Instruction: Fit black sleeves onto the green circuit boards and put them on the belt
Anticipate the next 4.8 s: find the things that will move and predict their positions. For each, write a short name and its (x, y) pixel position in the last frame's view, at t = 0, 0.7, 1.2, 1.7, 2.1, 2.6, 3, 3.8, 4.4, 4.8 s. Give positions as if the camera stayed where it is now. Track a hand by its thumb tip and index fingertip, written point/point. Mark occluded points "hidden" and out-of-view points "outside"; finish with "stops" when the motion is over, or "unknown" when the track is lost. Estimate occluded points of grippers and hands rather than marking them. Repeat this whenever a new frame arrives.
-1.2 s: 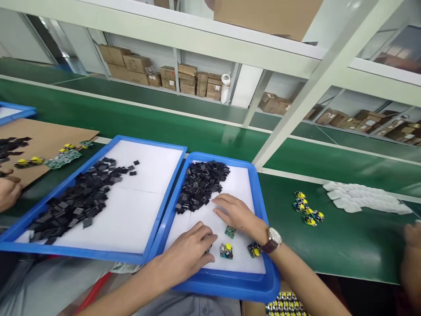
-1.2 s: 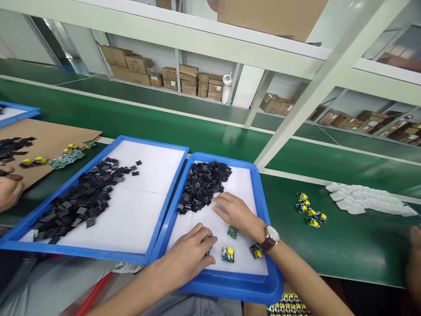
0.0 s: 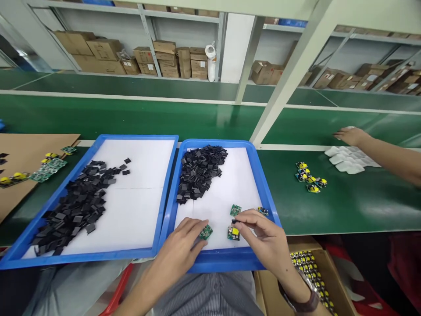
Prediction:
green circuit board with yellow transformer: (205, 232) (210, 235) (207, 237) (208, 243) (211, 241) (210, 244) stops
black sleeve: (235, 221) (220, 239) (217, 240) (215, 242) (216, 241) hidden hidden hidden hidden hidden
left hand: (204, 239)/(212, 222) (210, 245)/(211, 227) (203, 245)/(209, 227) (211, 257)/(211, 229) (212, 255)/(214, 230) (214, 256)/(217, 232) (215, 258)/(218, 233) (212, 256)/(215, 235) (214, 258)/(218, 236) (215, 260)/(219, 236)
right hand: (238, 226)/(234, 223) (224, 239)/(222, 238) (221, 240)/(218, 237) (219, 246)/(215, 243) (219, 244)/(216, 244) (219, 245)/(216, 246) (219, 246)/(216, 247) (219, 243)/(218, 246) (219, 244)/(220, 250) (219, 243)/(220, 250)

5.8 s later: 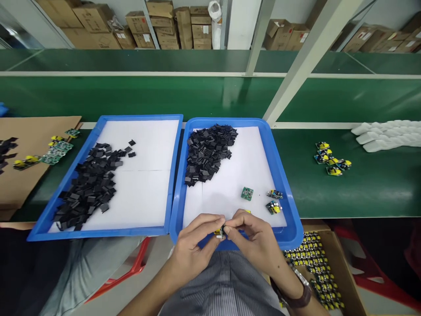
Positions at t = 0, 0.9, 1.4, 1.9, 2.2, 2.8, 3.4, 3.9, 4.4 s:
green circuit board with yellow transformer: (220, 233) (214, 237) (211, 237) (212, 238) (215, 240) (209, 227) (218, 228) (330, 168) (328, 179)
green circuit board with yellow transformer: (247, 212) (247, 212) (247, 212) (247, 212) (247, 212) (247, 212) (242, 209) (239, 206) (223, 219)
left hand: (220, 236)/(229, 222) (224, 236)/(231, 223) (223, 237)/(226, 223) (221, 239)/(225, 223) (221, 241)/(228, 227) (215, 232)/(215, 214) (222, 231)/(219, 213) (233, 211)/(245, 206) (217, 223)/(226, 217)
right hand: (226, 227)/(225, 231) (227, 227)/(227, 229) (231, 227)/(232, 228) (229, 228)/(228, 229) (228, 233)/(228, 232) (223, 238)/(219, 219) (222, 233)/(223, 219) (333, 165)/(326, 166) (236, 177)/(228, 173)

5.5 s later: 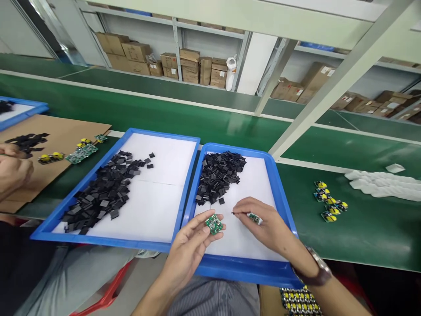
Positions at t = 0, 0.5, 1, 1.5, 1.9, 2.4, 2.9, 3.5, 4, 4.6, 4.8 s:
green circuit board with yellow transformer: (214, 224) (230, 238) (233, 242) (231, 241) (231, 243) (232, 242) (233, 244) (234, 245) (234, 247) (237, 250) (237, 252)
black sleeve: (234, 212) (238, 238) hidden hidden hidden hidden (237, 245) (237, 247) (235, 248) (242, 254) (241, 257)
left hand: (211, 225)/(214, 211) (232, 248)/(232, 222) (233, 249)/(235, 234) (233, 249)/(236, 233) (234, 251)/(234, 235) (232, 252)/(237, 233) (233, 253)/(238, 235) (232, 255)/(241, 236) (231, 256)/(241, 239) (235, 264)/(240, 241) (237, 267)/(244, 246)
right hand: (237, 214)/(230, 214) (242, 243)/(237, 235) (238, 244)/(237, 248) (240, 244)/(239, 251) (238, 244)/(235, 244) (241, 251)/(233, 248) (241, 249)/(238, 246) (241, 250)/(238, 252) (241, 250)/(238, 256) (247, 257)/(244, 251) (244, 260)/(245, 255)

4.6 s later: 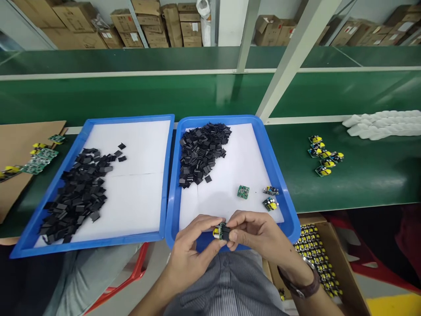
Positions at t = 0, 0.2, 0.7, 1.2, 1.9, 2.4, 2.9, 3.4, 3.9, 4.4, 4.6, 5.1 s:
green circuit board with yellow transformer: (220, 231) (218, 234) (216, 231) (210, 231) (315, 174) hidden hidden hidden hidden hidden hidden hidden
green circuit board with yellow transformer: (243, 191) (243, 191) (243, 191) (243, 191) (243, 191) (237, 189) (231, 200) (232, 201) (236, 197) (239, 213) (235, 221) (230, 220)
black sleeve: (226, 233) (225, 236) (220, 231) (212, 229) hidden hidden hidden hidden hidden hidden hidden hidden
black sleeve: hidden hidden hidden hidden hidden hidden hidden (222, 176) (247, 207) (252, 212) (240, 216) (232, 222)
bunch of sleeved circuit boards: (324, 152) (324, 152) (324, 152) (324, 152) (324, 152) (311, 135) (331, 145) stops
left hand: (222, 241)/(223, 221) (223, 245)/(225, 226) (217, 240)/(222, 225) (213, 234)/(214, 223) (233, 220)/(241, 202) (233, 203)/(241, 195) (217, 214)/(233, 211) (225, 214)/(234, 207) (232, 209)/(238, 214) (239, 219)/(243, 200) (244, 234)/(240, 213) (225, 230)/(227, 213)
right hand: (230, 236)/(228, 229) (227, 239)/(229, 233) (220, 235)/(224, 229) (218, 243)/(209, 228) (324, 171)/(317, 169) (297, 141)/(314, 128) (224, 184)/(216, 176) (224, 179)/(220, 179) (250, 209)/(249, 208) (257, 216)/(253, 213) (245, 218)/(240, 217) (237, 227)/(232, 223)

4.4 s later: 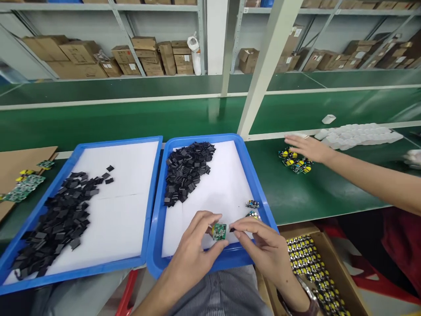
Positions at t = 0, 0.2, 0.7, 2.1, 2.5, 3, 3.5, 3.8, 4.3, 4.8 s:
green circuit board with yellow transformer: (219, 232) (212, 240) (207, 239) (206, 242) (205, 242) (205, 246) (205, 243) (202, 243) (252, 206) (298, 173)
black sleeve: (232, 229) (220, 234) (212, 241) (210, 241) (209, 242) (207, 243) (208, 241) (201, 241) hidden hidden
left hand: (223, 237)/(225, 218) (225, 253)/(221, 231) (206, 250)/(208, 232) (205, 252)/(205, 237) (204, 255)/(203, 242) (206, 253)/(208, 245) (204, 249)/(205, 234) (201, 251)/(201, 235) (220, 247)/(219, 220) (252, 232)/(261, 231)
right hand: (238, 233)/(232, 230) (226, 237)/(219, 235) (217, 247)/(211, 243) (214, 244)/(212, 246) (212, 243)/(210, 247) (212, 243)/(209, 248) (213, 252)/(207, 236) (208, 254)/(197, 240) (256, 210)/(252, 203) (284, 167)/(281, 165)

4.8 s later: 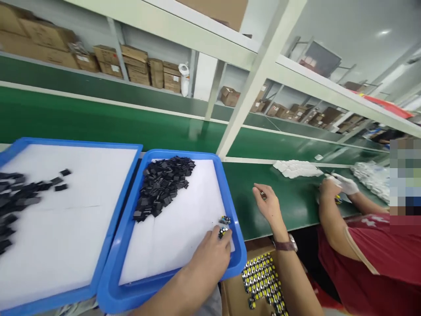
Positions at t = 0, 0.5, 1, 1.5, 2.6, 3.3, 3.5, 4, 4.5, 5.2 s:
green circuit board with yellow transformer: (223, 233) (162, 259) (162, 261) (156, 248) (164, 252) (174, 258) (173, 258) (173, 256) (174, 259) (176, 258)
green circuit board with yellow transformer: (225, 220) (208, 223) (196, 232) stops
black sleeve: hidden hidden (171, 205) (184, 208) (176, 256) (178, 261) (176, 262) (176, 256) (176, 263) (179, 259)
left hand: (224, 250)/(232, 249) (166, 265)/(183, 252) (163, 268)/(174, 258) (159, 256)/(163, 238) (164, 265)/(167, 242) (172, 272)/(177, 253) (172, 272)/(177, 254) (172, 268)/(176, 253) (171, 272)/(176, 257) (176, 271)/(181, 250)
right hand: (253, 188)/(251, 186) (206, 228)/(203, 225) (172, 205)/(173, 205) (185, 209)/(177, 207) (181, 258)/(176, 255) (181, 261)/(180, 266) (180, 258)/(180, 263) (180, 257)/(178, 259) (181, 260)/(175, 266) (184, 258)/(178, 261)

